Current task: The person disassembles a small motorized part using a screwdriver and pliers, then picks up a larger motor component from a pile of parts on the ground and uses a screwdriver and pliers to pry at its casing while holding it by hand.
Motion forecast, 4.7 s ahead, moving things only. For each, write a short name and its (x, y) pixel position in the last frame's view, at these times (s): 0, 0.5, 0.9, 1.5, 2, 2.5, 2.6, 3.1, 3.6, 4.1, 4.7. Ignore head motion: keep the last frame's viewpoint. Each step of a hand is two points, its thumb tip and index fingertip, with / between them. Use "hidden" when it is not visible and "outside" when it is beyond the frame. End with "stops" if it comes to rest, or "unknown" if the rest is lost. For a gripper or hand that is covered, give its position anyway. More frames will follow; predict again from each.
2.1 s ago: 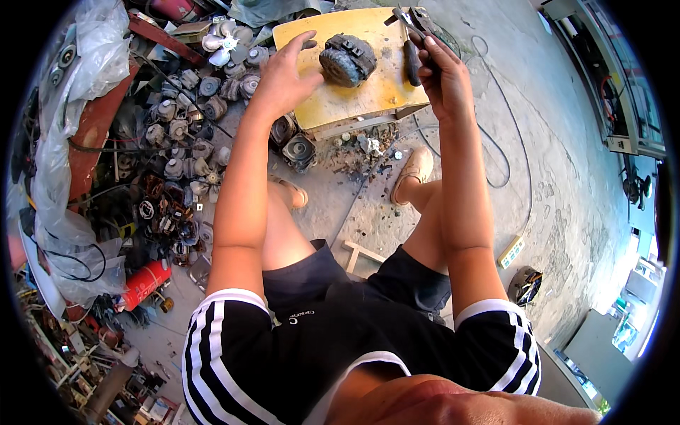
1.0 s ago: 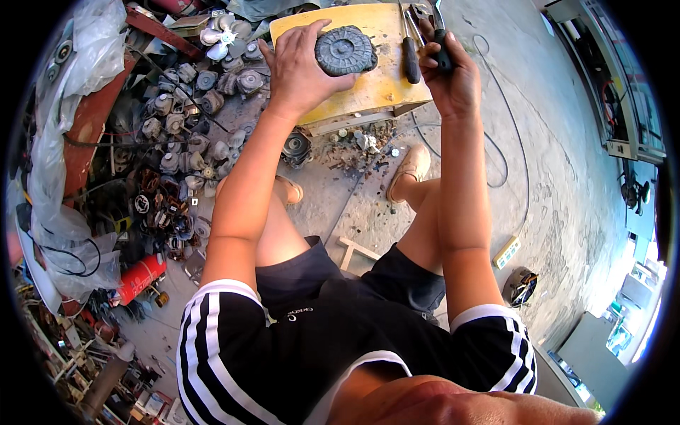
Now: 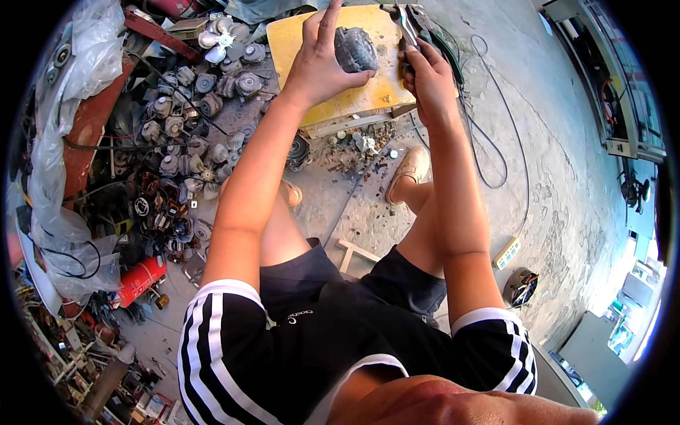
round gray metal motor: (354, 51) (351, 55) (363, 50) (380, 59) (389, 67) (383, 71) (379, 71) (364, 68) (342, 62) (349, 60) (351, 56)
ratchet socket wrench with black handle: (412, 41) (402, 49) (407, 53) (424, 63) (439, 67) (443, 79) (441, 77) (436, 79) (410, 88) (406, 63) (387, 66)
left hand: (368, 73)/outside (366, 75)/outside (375, 74)/outside (392, 83)/(393, 5) (395, 96)/(409, 30) (396, 98)/(390, 30) (391, 88)/(367, 19) (383, 84)/(346, 42) (352, 87)/(331, 28) (356, 82)/(337, 30) (357, 78)/(339, 30)
right hand: (409, 47)/(403, 40) (403, 60)/(399, 47) (405, 62)/(403, 47) (432, 65)/(414, 54) (453, 68)/(433, 62) (458, 78)/(447, 88) (457, 77)/(447, 89) (452, 84)/(430, 80) (424, 80)/(418, 95) (398, 71)/(407, 81) (394, 77)/(404, 85)

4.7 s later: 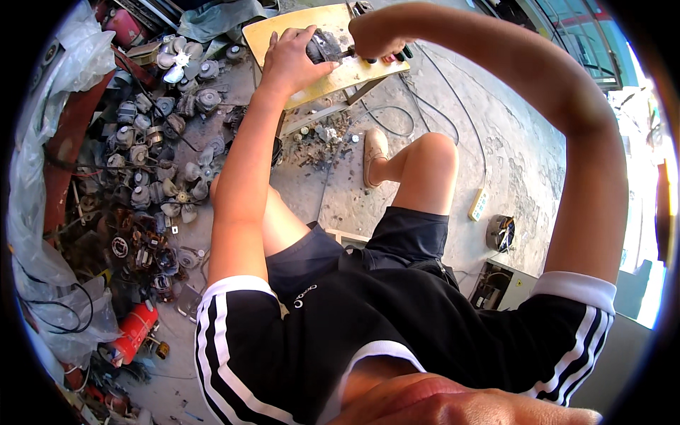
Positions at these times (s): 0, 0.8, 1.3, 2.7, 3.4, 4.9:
ratchet socket wrench with black handle: (359, 49) (367, 55) (379, 38) (375, 66) (382, 58) (376, 64)
right hand: (366, 56)/(374, 62) (363, 55)/(367, 64) (369, 46)/(364, 52) (374, 69)/(364, 68) (369, 51)/(373, 63) (366, 57)/(366, 67)

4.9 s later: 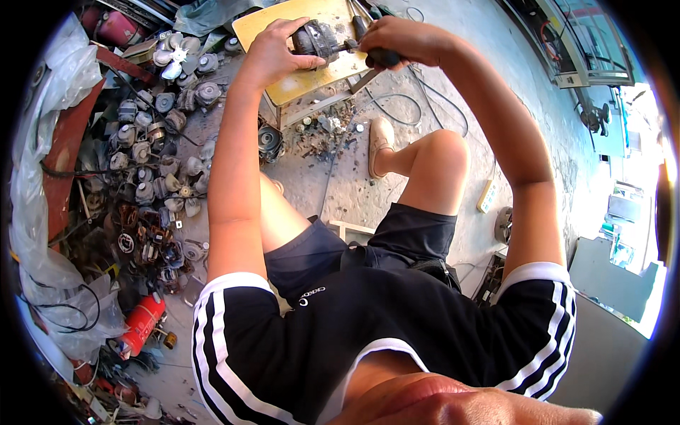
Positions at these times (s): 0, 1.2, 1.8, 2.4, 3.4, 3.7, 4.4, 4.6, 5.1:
ratchet socket wrench with black handle: (371, 52) (358, 23) (351, 5) (341, 10) (344, 36) (347, 22) (342, 28) (343, 34) (350, 27)
right hand: (359, 46)/(360, 56) (360, 29)/(348, 25) (341, 9)/(340, 17) (340, 11)/(343, 18) (348, 57)/(344, 31) (352, 26)/(342, 26) (349, 50)/(343, 34) (346, 63)/(344, 31) (356, 36)/(346, 24)

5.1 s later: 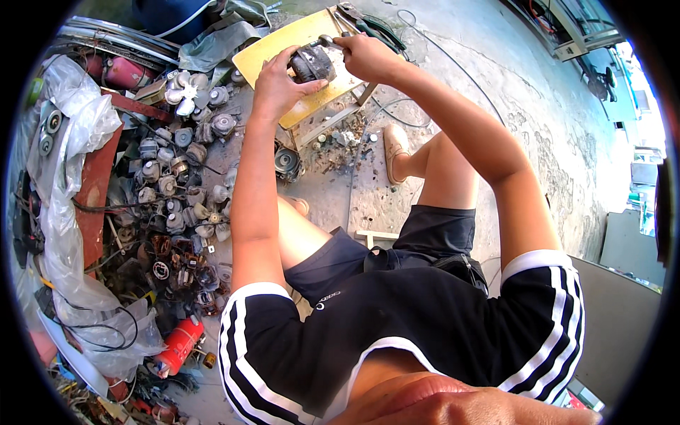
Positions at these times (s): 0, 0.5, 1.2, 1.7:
round gray metal motor: (311, 65) (316, 64) (310, 67) (294, 73)
ratchet socket wrench with black handle: (339, 45) (334, 33) (357, 50) (354, 56)
left hand: (323, 84)/(296, 49) (329, 84)/(300, 47) (317, 87)/(294, 51) (290, 70)/(277, 56)
right hand: (346, 52)/(335, 43) (328, 35)/(334, 40) (362, 68)/(360, 43) (355, 59)/(350, 48)

